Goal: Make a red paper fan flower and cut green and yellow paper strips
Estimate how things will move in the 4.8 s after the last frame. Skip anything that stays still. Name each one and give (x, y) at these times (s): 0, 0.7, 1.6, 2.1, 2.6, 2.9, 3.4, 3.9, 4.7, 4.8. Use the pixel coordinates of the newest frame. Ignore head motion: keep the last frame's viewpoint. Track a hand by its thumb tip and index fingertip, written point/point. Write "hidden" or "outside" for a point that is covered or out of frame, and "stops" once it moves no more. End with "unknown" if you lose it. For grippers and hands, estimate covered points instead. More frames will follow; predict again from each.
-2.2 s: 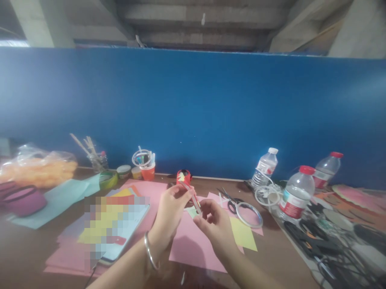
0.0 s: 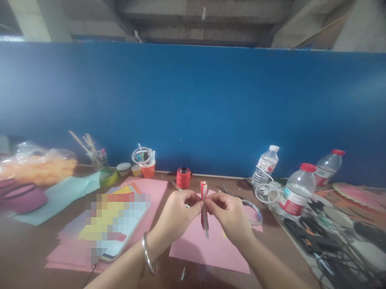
red pleated paper fan: (204, 208) (197, 195) (193, 185) (198, 194) (199, 198) (196, 197) (187, 196) (187, 195) (182, 193) (181, 192)
black-handled scissors: (226, 191) (226, 191) (226, 191) (226, 191) (226, 191) (226, 191) (226, 191) (231, 193) (229, 183) (233, 180)
left hand: (201, 202)/(202, 208) (194, 191)/(196, 195) (201, 195)/(196, 188) (200, 193)/(196, 191) (203, 201)/(205, 199) (201, 197)/(201, 195) (197, 198)/(197, 192) (197, 196)/(197, 193) (190, 193)/(190, 188) (190, 193)/(190, 188)
right hand: (206, 199)/(205, 207) (209, 193)/(204, 196) (207, 198)/(204, 198) (210, 196)/(207, 200) (208, 193)/(210, 207) (207, 194)/(208, 210) (232, 199)/(231, 198) (237, 203)/(239, 203) (229, 190)/(234, 185) (228, 186)/(232, 184)

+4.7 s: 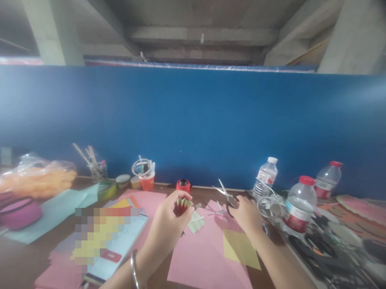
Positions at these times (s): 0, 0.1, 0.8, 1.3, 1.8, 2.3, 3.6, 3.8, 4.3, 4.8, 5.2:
red pleated paper fan: (182, 207) (182, 207) (178, 201) (178, 198) (181, 204) (182, 207) (181, 208) (181, 208) (181, 207) (184, 221) (185, 222)
black-handled scissors: (229, 198) (233, 196) (234, 192) (204, 214) (194, 227) (187, 228) (191, 230) (193, 230) (196, 227) (214, 214) (209, 207)
thin roll of double-sided tape: hidden hidden (243, 234) (250, 248) stops
left hand: (190, 207)/(191, 202) (190, 208)/(191, 202) (185, 203)/(188, 197) (185, 201)/(186, 196) (186, 210)/(189, 203) (186, 216)/(189, 206) (187, 216)/(188, 205) (187, 215)/(189, 205) (187, 212)/(188, 204) (193, 205)/(194, 201) (187, 197)/(194, 198)
right hand: (231, 204)/(235, 199) (230, 200)/(234, 198) (245, 190)/(224, 191) (201, 230)/(206, 225) (193, 242)/(206, 247) (189, 247)/(204, 251) (191, 244)/(207, 253) (190, 244)/(208, 253) (193, 238)/(207, 248) (218, 221)/(219, 218) (205, 213)/(204, 227)

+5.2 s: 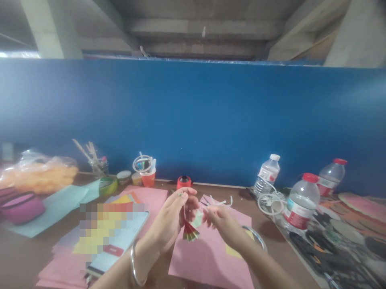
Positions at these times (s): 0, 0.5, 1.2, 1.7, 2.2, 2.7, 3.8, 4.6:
red pleated paper fan: (186, 218) (192, 213) (204, 209) (208, 208) (209, 212) (209, 214) stops
left hand: (188, 193)/(195, 194) (191, 199)/(197, 203) (192, 196)/(196, 196) (205, 211)/(205, 200) (209, 217)/(210, 205) (202, 218)/(204, 208) stops
right hand: (206, 209)/(205, 223) (194, 227)/(197, 233) (211, 205)/(206, 215) (211, 210)/(211, 218) (219, 218)/(210, 219) (220, 219)/(211, 218) (215, 217)/(208, 217) (214, 217)/(209, 219)

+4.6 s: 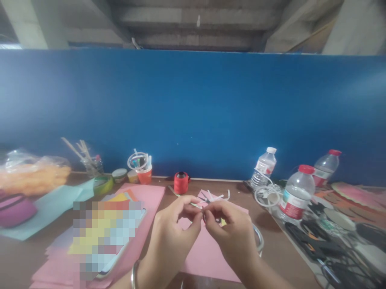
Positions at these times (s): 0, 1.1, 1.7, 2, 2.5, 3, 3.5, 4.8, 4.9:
red pleated paper fan: (203, 212) (203, 207) (179, 184) (183, 185) (201, 201) stops
white tape backing strip: hidden (208, 204) (229, 187) (219, 198) (227, 196) stops
left hand: (197, 215)/(199, 203) (193, 199)/(188, 192) (168, 186)/(161, 184) (169, 187)/(163, 186) (186, 199)/(180, 198) (198, 204)/(199, 201) (196, 202)/(196, 199) (201, 205)/(201, 201) (201, 206)/(201, 201)
right hand: (209, 213)/(205, 215) (212, 202)/(212, 206) (240, 186)/(239, 189) (219, 198)/(219, 191) (204, 203)/(204, 201) (205, 205)/(205, 203) (203, 207)/(204, 199) (205, 205)/(203, 195) (205, 205)/(203, 195)

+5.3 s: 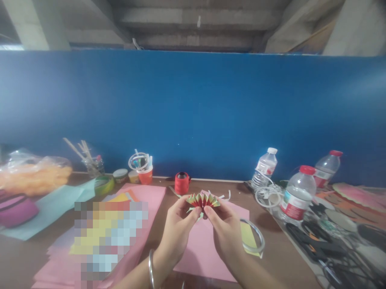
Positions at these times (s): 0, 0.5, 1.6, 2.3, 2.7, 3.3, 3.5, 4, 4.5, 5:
red pleated paper fan: (203, 201) (202, 203) (201, 199) (199, 199) (199, 203) (207, 212) (207, 209) (206, 208) (204, 210) (202, 217)
left hand: (202, 206)/(203, 202) (202, 206)/(204, 202) (201, 205)/(202, 197) (201, 207)/(200, 199) (201, 210)/(198, 202) (201, 214)/(201, 211) (200, 213)/(201, 213) (197, 210)/(203, 210) (192, 210)/(201, 210) (199, 216)/(206, 220)
right hand: (206, 207)/(204, 196) (204, 207)/(202, 203) (206, 206)/(203, 205) (203, 210)/(200, 208) (202, 215)/(201, 210) (200, 218)/(209, 207) (203, 214)/(209, 208) (208, 211)/(205, 208) (206, 215)/(204, 209) (209, 215)/(204, 218)

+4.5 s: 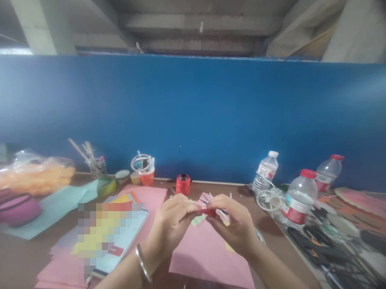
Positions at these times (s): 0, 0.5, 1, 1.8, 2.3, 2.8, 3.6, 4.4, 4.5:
red pleated paper fan: (207, 212) (205, 219) (202, 214) (193, 213) (193, 211) (192, 210) stops
left hand: (195, 211)/(204, 212) (202, 217)/(209, 222) (198, 220)/(200, 225) (191, 215)/(191, 215) (188, 213)/(188, 213) stops
right hand: (209, 217)/(207, 210) (211, 216)/(207, 220) (199, 220)/(199, 205) (204, 214)/(202, 211) (203, 214)/(203, 211) (204, 214)/(203, 214) stops

